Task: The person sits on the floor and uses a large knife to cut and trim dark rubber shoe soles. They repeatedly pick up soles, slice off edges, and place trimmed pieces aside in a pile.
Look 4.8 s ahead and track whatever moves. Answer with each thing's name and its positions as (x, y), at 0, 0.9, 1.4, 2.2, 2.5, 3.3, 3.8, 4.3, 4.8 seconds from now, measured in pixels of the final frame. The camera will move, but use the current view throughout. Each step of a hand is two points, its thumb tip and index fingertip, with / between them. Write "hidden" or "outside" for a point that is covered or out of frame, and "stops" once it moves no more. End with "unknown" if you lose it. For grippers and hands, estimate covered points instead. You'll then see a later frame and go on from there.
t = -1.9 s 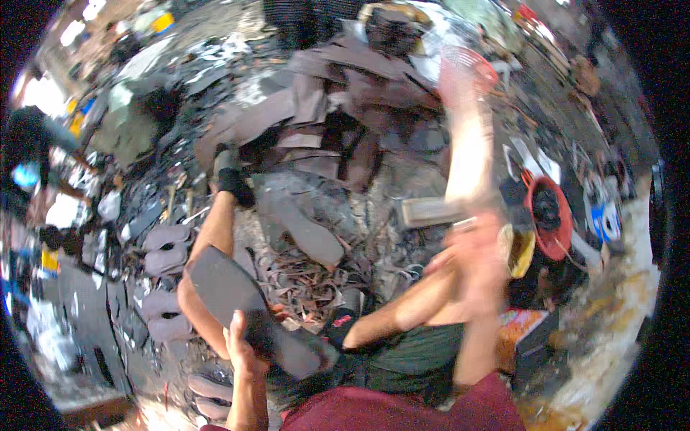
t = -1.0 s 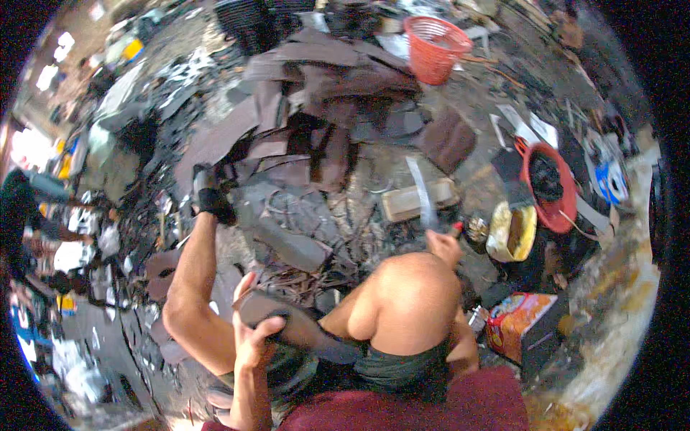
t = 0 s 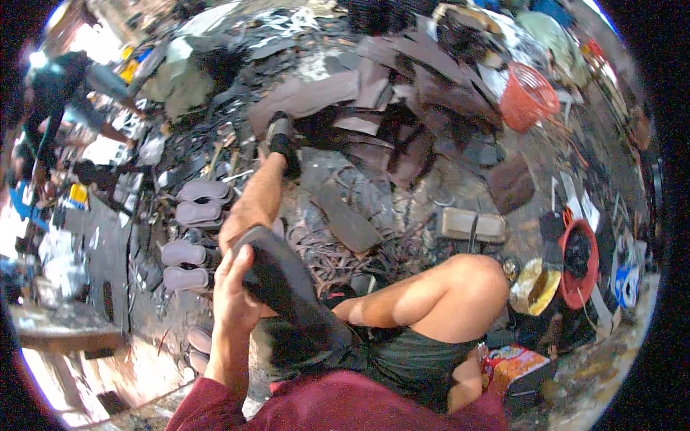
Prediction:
large curved knife: (467, 260) (332, 307) (257, 294) (361, 308) (313, 266) (314, 306) (287, 292) (244, 288) (333, 202)
dark rubber shoe sole: (289, 291) (272, 321) (284, 331) (282, 242) (280, 252) (244, 324) (246, 314) (249, 325) (255, 217)
left hand: (248, 253)/(254, 240) (279, 302)/(288, 294) (299, 316)/(304, 304) (290, 253)/(293, 247) (291, 273)/(288, 261) (236, 274)/(252, 270) (249, 277)/(260, 271) (274, 298)/(277, 278) (278, 216)/(286, 217)
right hand: (480, 273)/(489, 258) (393, 321)/(378, 303) (316, 283)/(298, 266) (400, 351)/(397, 333) (366, 309)/(359, 286) (360, 334)/(352, 316) (336, 315)/(325, 294) (307, 281)/(284, 264) (366, 281)/(394, 245)

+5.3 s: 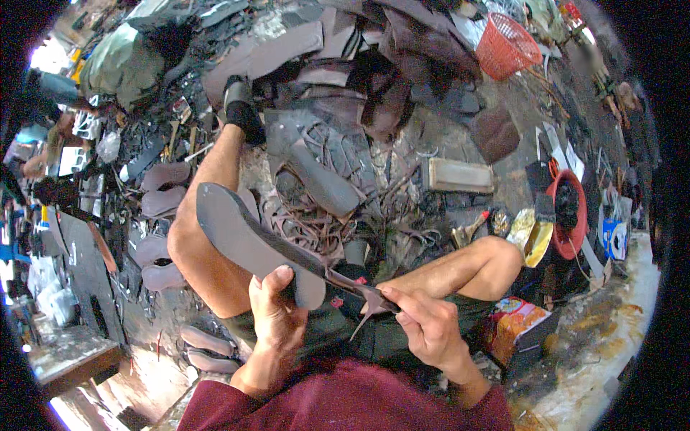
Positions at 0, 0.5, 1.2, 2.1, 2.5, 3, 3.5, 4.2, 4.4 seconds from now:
large curved knife: (318, 269) (432, 105) (331, 174) (358, 298) (293, 248) (297, 288) (252, 267) (328, 153) (343, 181)
dark rubber shoe sole: (257, 246) (115, 261) (154, 183) (158, 177) stops
dark rubber shoe sole: (321, 179) (321, 179) hidden (296, 270) (305, 269) (300, 328) (304, 342) (275, 169) (279, 178)
left hand: (275, 264)/(289, 256) (133, 273)/(124, 249) (176, 168)/(159, 182) (249, 264)/(254, 245) (263, 258)/(260, 238) (217, 267)/(235, 259) (261, 281)/(267, 276) (274, 213)/(269, 182) (276, 200)/(275, 177)
right hand: (400, 313)/(390, 291) (441, 184)/(446, 167) (337, 216)/(358, 193) (422, 327)/(411, 310) (340, 284)/(331, 262) (338, 314)/(330, 293) (332, 274)/(306, 255) (378, 242)/(365, 200) (390, 277)/(391, 234)

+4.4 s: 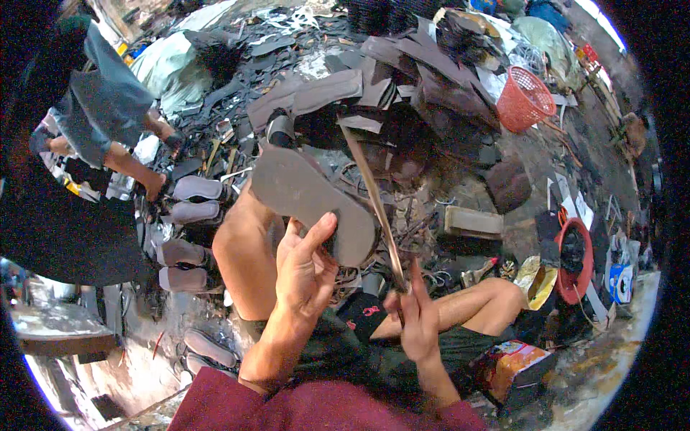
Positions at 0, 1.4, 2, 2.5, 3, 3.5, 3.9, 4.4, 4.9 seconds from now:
large curved knife: (377, 210) (328, 301) (269, 272) (331, 205) (348, 271) (386, 219) (446, 161) (453, 215) (333, 85)
dark rubber shoe sole: (315, 205) (285, 323) (296, 327) (283, 234) (291, 246) (300, 278) (361, 248) (186, 213) (198, 202)
left hand: (326, 215)/(324, 198) (257, 271)/(272, 265) (301, 296)/(306, 286) (306, 247)/(300, 230) (308, 265)/(309, 254) (322, 301)/(317, 275) (342, 276)/(340, 258) (185, 221)/(186, 224) (222, 231)/(216, 225)
right hand: (408, 295)/(412, 260) (369, 332)/(365, 308) (335, 274)/(314, 245) (386, 283)/(380, 250) (404, 314)/(397, 293) (381, 250)/(389, 219) (383, 225)/(400, 198) (432, 235)/(435, 227) (325, 112)/(333, 105)

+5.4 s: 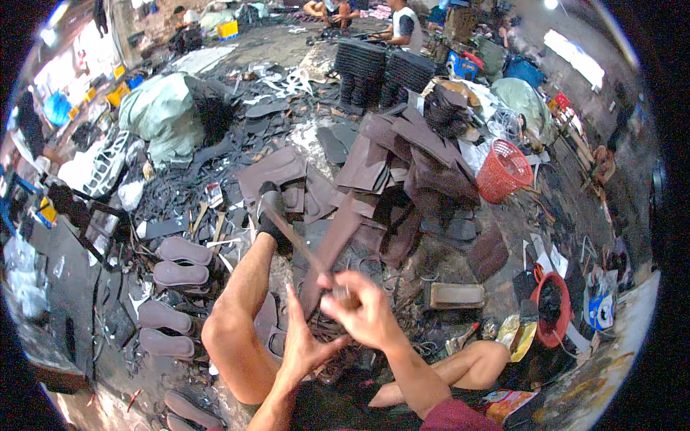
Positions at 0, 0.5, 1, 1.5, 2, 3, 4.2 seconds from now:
large curved knife: (307, 253) (353, 372) (331, 349) (315, 313) (343, 336) (296, 367) (285, 295)
dark rubber shoe sole: (329, 246) (265, 299) (280, 329) (297, 346) (299, 392) (320, 427) (271, 336)
dark rubber shoe sole: (343, 232) (302, 269) (327, 307) (349, 310) (351, 262) stops
left hand: (339, 329)/(288, 284) (291, 334)/(285, 325) (311, 364)/(292, 347) (318, 383)/(300, 359) (275, 357)/(281, 345) (305, 393)/(309, 367) (322, 381)/(316, 360)
right hand: (327, 303)/(328, 284) (399, 411)/(394, 397) (364, 382)/(361, 370) (311, 310)/(316, 291) (365, 401)/(365, 374) (334, 358)/(308, 348) (326, 340)/(323, 313)

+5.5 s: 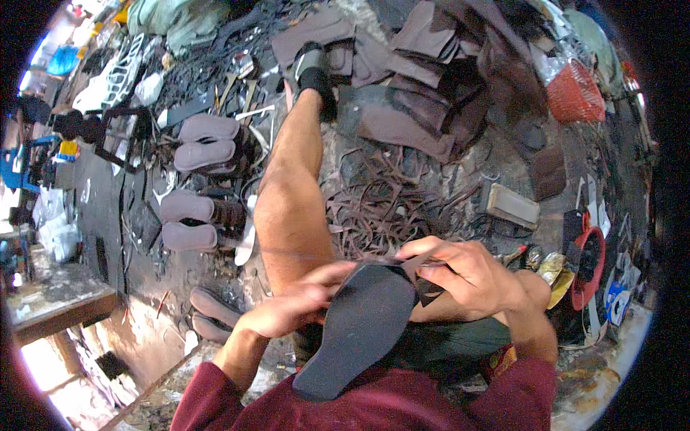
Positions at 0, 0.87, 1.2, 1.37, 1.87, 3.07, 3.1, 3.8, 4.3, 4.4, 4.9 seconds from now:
large curved knife: (356, 261) (400, 289) (366, 250) (473, 168) (524, 177) (463, 186) (465, 181) (378, 294) (302, 280) (302, 282) (490, 151)
dark rubber shoe sole: (358, 329) (303, 251) (317, 262) (348, 310) (253, 193) (199, 158) stops
dark rubber shoe sole: (404, 131) (404, 131) (404, 131) (404, 131) (404, 131) (408, 263) (400, 276) (344, 333) (350, 338) (354, 336) (382, 167)
left hand: (327, 293)/(353, 267) (347, 276)/(346, 244) (372, 307)/(359, 264) (380, 305)/(386, 296) (263, 292)/(210, 270) (352, 251)/(321, 197) (365, 242)/(354, 196) (322, 273)/(332, 266) (357, 299)/(359, 286) (364, 299)/(365, 282) (424, 207)/(385, 165)
right hand: (424, 271)/(401, 242) (452, 327)/(475, 281) (413, 274)/(422, 224) (439, 268)/(438, 229) (486, 212)/(478, 187) (439, 269)/(433, 241) (443, 270)/(440, 242) (422, 327)/(417, 310) (398, 274)/(368, 254) (391, 271)/(361, 256) (475, 274)/(494, 231)

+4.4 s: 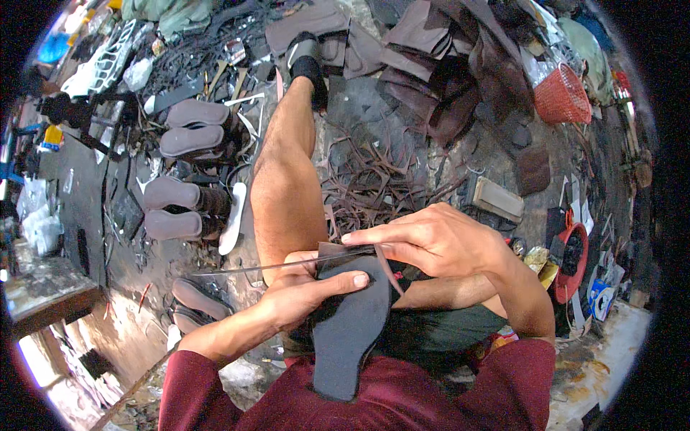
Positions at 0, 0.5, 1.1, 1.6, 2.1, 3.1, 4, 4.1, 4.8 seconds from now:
large curved knife: (302, 262) (490, 143) (387, 252) (319, 173) (335, 280) (391, 186) (355, 239) (347, 226) (440, 131)
dark rubber shoe sole: (349, 321) (383, 154) (334, 217) (333, 238) (312, 309) (329, 293) (313, 201) (315, 203) (335, 212)
left hand: (365, 280)/(364, 265) (432, 186)/(392, 147) (350, 252)/(340, 215) (356, 285)/(332, 237) (291, 229)/(310, 226) (295, 263)/(342, 249) (346, 252)/(342, 231) (350, 256)/(344, 234) (364, 284)/(356, 248)
right hand: (392, 252)/(363, 237) (473, 258)/(490, 219) (428, 311)/(432, 285) (372, 231)/(369, 200) (381, 308)/(378, 286) (448, 255)/(432, 221) (419, 299)/(412, 275) (401, 284)/(399, 252) (434, 151)/(443, 119)

